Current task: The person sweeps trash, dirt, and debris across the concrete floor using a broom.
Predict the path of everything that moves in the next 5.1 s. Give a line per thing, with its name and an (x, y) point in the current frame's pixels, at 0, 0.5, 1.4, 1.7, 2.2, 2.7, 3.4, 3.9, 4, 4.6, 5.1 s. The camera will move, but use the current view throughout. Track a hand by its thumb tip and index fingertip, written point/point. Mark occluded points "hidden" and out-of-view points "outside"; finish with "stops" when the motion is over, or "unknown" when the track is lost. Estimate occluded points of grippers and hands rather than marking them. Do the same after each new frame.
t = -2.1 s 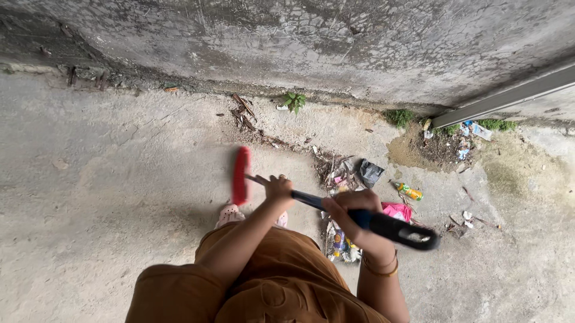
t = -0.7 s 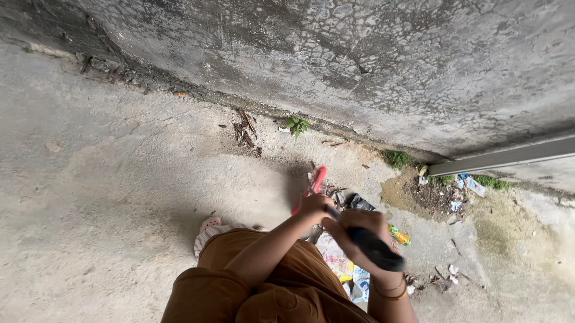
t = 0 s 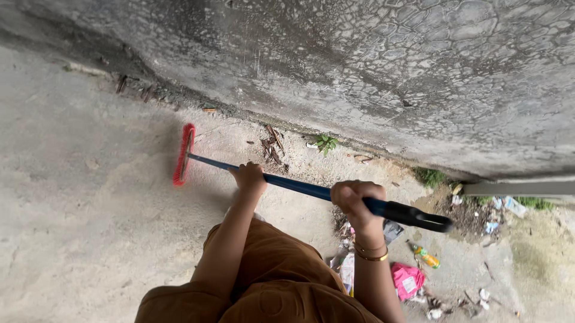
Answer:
red broom with blue handle: (287, 183) (338, 184) (352, 179) (381, 181) (373, 184) (453, 199) (485, 236) (469, 224) (479, 227) (492, 223) (518, 224)
dry twigs and leaf debris: (342, 223) (342, 223) (342, 223) (360, 191) (377, 192) (377, 192) (408, 207) (384, 214) (384, 214) (384, 214) (461, 198)
left hand: (263, 175)/(259, 178) (335, 193)/(334, 196) (350, 193)/(338, 194) (381, 198)/(365, 200) (360, 199)/(351, 201) (430, 211)/(416, 213) (454, 246)/(438, 242) (430, 226)/(419, 223) (450, 231)/(438, 230) (439, 231)/(438, 228) (467, 234)/(461, 231)
right hand: (347, 191)/(362, 208) (348, 176)/(355, 188) (373, 168)/(375, 185) (481, 209)/(453, 226) (465, 192)/(453, 217) outside outside outside/(571, 264) (571, 238)/(568, 260) outside outside

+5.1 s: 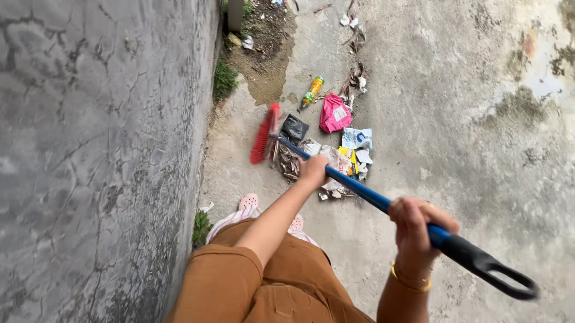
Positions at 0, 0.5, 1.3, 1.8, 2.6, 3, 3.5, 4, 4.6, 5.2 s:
red broom with blue handle: (341, 179) (337, 192) (419, 254) (376, 317) (347, 163) (360, 128) (342, 217) (334, 163) (332, 242) (338, 185)
pink plastic mailer bag: (335, 113) (335, 113) (445, 103) (390, 76) stops
black plastic bag: (294, 128) (294, 128) (424, 129) (374, 104) stops
white plastic bag with red print: (333, 161) (333, 161) (333, 161) (333, 161) (333, 161) (333, 161) (333, 161) (445, 93) (461, 93) (461, 93)
small pink packet: hidden hidden hidden hidden (356, 129) (356, 129) (356, 129) (364, 113) (348, 120) (348, 120)
dry twigs and leaf debris: (287, 160) (296, 149) (325, 181) (387, 93) (387, 93) (387, 93) (387, 93) (381, 95) (359, 103) (359, 103)
left hand: (332, 171)/(327, 172) (325, 186)/(318, 190) (413, 236)/(394, 233) (350, 296)/(346, 294) (325, 162)/(324, 159) (347, 131)/(343, 126) (316, 241)/(308, 232) (320, 163)/(320, 162) (311, 262)/(301, 250) (321, 183)/(318, 179)
right hand: (411, 204)/(413, 232) (439, 225)/(447, 250) outside outside (383, 229)/(371, 228) (389, 189)/(369, 189) (411, 233)/(393, 236) (373, 237)/(351, 235) (394, 242)/(380, 249) (385, 286)/(357, 278)

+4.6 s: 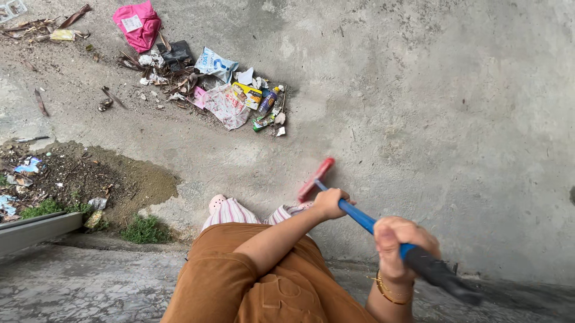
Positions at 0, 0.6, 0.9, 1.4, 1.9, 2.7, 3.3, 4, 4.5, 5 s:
red broom with blue handle: (352, 212) (291, 178) (357, 213) (276, 175) (335, 197) (286, 186) (303, 184) (401, 136) (364, 104) (225, 76)
pink plastic mailer bag: (137, 25) (137, 25) (137, 25) (137, 25) (137, 25) (137, 25) (137, 25) (137, 25) (137, 25) outside
black plastic bag: (175, 54) (175, 54) (175, 54) (175, 54) (175, 54) (175, 54) (175, 54) (175, 54) (175, 54) outside
blue and white packet: (216, 65) (216, 65) (216, 65) (216, 65) (216, 65) (216, 65) (216, 65) (216, 65) (216, 65) outside
white plastic bag with red print: (226, 106) (226, 106) (226, 106) (226, 106) (226, 106) (226, 106) (226, 106) (226, 106) (226, 106) outside
yellow box: (247, 95) (247, 95) (247, 95) (247, 95) (247, 95) (247, 95) (247, 95) (247, 95) (247, 95) (109, 23)
purple bottle: (269, 100) (269, 100) (269, 100) (269, 100) (269, 100) (269, 100) (269, 100) (269, 100) outside hidden
small green carton: (262, 122) (262, 122) (262, 122) (262, 122) (262, 122) (262, 122) (262, 122) (262, 122) (262, 122) (112, 64)
dry twigs and leaf debris: (178, 83) (178, 83) (178, 83) (178, 83) (178, 83) (178, 83) (178, 83) (178, 83) (178, 83) outside
left hand: (357, 204)/(344, 207) (279, 170)/(274, 173) (348, 209)/(348, 205) (263, 172)/(262, 171) (326, 191)/(325, 189) (273, 175)/(270, 177) (303, 177)/(295, 179) (386, 146)/(376, 149) (343, 111)/(337, 117) (216, 89)/(209, 91)
right hand: (386, 229)/(389, 242) (408, 203)/(395, 221) (434, 237)/(430, 258) (367, 188)/(358, 202) (457, 232)/(432, 249) (396, 204)/(383, 224) (368, 204)/(361, 215) outside/(554, 135) (459, 82)/(444, 102) (282, 62)/(277, 73)

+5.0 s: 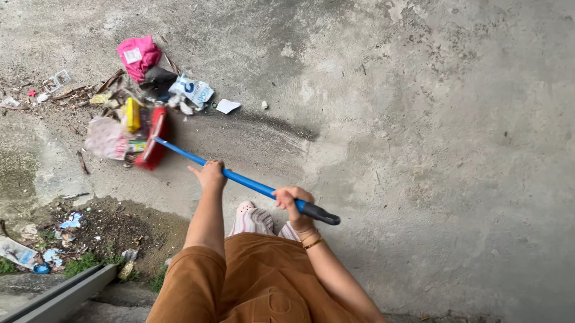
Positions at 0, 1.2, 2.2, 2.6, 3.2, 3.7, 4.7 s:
red broom with blue handle: (235, 177) (320, 210) (334, 210) (344, 217) (345, 224) (355, 225) (315, 190)
pink plastic mailer bag: (138, 56) (128, 40) stops
black plastic bag: (159, 81) (148, 70) stops
blue and white packet: (192, 90) (181, 86) stops
yellow box: (132, 115) (44, 87) stops
small green carton: (136, 146) hidden hidden hidden (25, 235) hidden hidden
dry twigs and leaf debris: (112, 92) (82, 88) stops
left hand: (230, 170)/(223, 171) (309, 197)/(302, 200) (315, 200)/(314, 200) (332, 199)/(325, 202) (327, 211)/(327, 210) (342, 206)/(335, 210) (306, 185)/(304, 187)
right hand: (288, 193)/(283, 200) (426, 237)/(408, 250) (442, 232)/(426, 247) (493, 261)/(467, 277) (438, 264)/(425, 271) (497, 281)/(471, 296) (455, 221)/(431, 238)

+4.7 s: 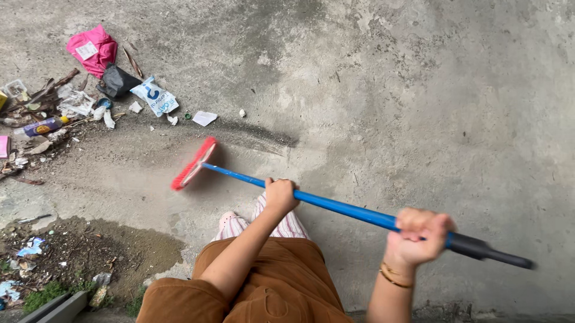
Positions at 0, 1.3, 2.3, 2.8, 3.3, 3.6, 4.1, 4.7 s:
red broom with blue handle: (309, 198) (398, 135) (389, 133) (336, 127) (386, 130) (370, 135) (334, 120) (335, 109)
left hand: (297, 193)/(294, 195) (379, 145)/(370, 150) (370, 141)/(364, 146) (316, 134)/(314, 136) (364, 142)/(362, 143) (362, 143)/(353, 146) (312, 125)/(312, 124) (325, 126)/(323, 130)
right hand: (447, 220)/(426, 237) (550, 111)/(525, 134) (507, 113)/(491, 128) (435, 109)/(421, 130) (503, 98)/(487, 117) (414, 111)/(410, 125) (456, 92)/(439, 113) (375, 61)/(385, 85)

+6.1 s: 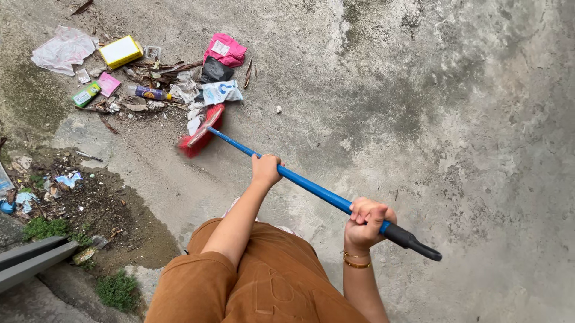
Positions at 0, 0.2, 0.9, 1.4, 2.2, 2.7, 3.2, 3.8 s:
red broom with blue handle: (293, 178) (326, 199) (308, 245) (275, 246) (164, 203) (152, 191) (237, 195) (256, 163)
small green carton: (86, 94) (86, 94) (86, 94) (86, 94) outside (62, 81) stops
white paper scrap: (194, 124) (178, 120) stops
left hand: (284, 165)/(279, 169) (320, 186)/(314, 190) (300, 226)/(297, 227) (280, 225)/(278, 225) (203, 189)/(198, 193) (180, 180)/(177, 185) (253, 191)/(248, 193) (253, 156)/(248, 161)
right hand: (388, 207)/(372, 218) (471, 249)/(438, 258) (413, 302)/(400, 302) (367, 318)/(345, 320) (187, 271)/(184, 289) (157, 223)/(162, 234) (345, 253)/(311, 267) (319, 183)/(310, 196)

